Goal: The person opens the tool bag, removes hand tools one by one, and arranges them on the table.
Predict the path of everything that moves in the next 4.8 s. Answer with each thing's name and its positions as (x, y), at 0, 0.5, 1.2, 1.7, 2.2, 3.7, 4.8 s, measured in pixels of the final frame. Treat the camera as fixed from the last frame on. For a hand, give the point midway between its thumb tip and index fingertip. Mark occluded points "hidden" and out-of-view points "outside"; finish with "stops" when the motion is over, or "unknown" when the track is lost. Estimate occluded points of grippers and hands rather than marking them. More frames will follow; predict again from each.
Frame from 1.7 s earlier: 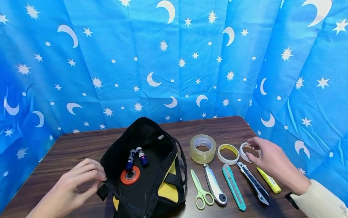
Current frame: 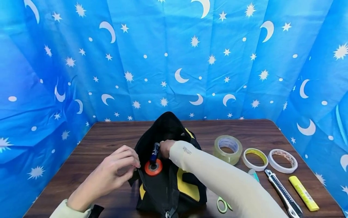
blue glue stick with white end: hidden hidden (186, 127) (242, 128) (309, 161) hidden (318, 189)
left hand: (129, 167) (129, 168) (132, 166) (136, 165) (139, 165) (138, 166) (135, 167)
right hand: (157, 152) (155, 147) (186, 132) (238, 134) (300, 163) (285, 159) (155, 157)

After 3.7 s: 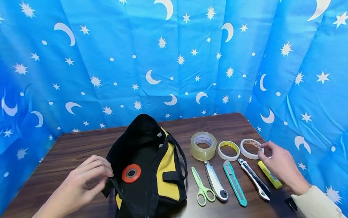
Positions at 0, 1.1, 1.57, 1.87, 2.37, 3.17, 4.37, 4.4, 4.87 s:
black and yellow tool bag: (147, 167) (145, 169) (143, 170) (142, 170) (140, 172) (143, 170) (147, 170) stops
blue glue stick with white end: hidden hidden (155, 159) hidden hidden (149, 141) (212, 209) stops
left hand: (106, 176) (103, 178) (99, 178) (99, 179) (96, 180) (101, 180) (106, 176) stops
right hand: (250, 148) (127, 163) (150, 158) (152, 156) (151, 160) (149, 145) (209, 211) (210, 212) unknown

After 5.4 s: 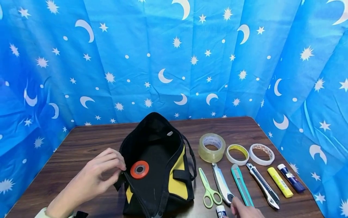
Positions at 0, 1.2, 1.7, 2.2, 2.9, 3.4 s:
orange tape roll: (140, 170) (140, 170) (140, 170) (142, 164) (145, 155) (190, 158)
left hand: (117, 170) (114, 172) (114, 173) (111, 174) (114, 173) (117, 171)
right hand: (220, 208) (154, 149) (134, 165) unknown

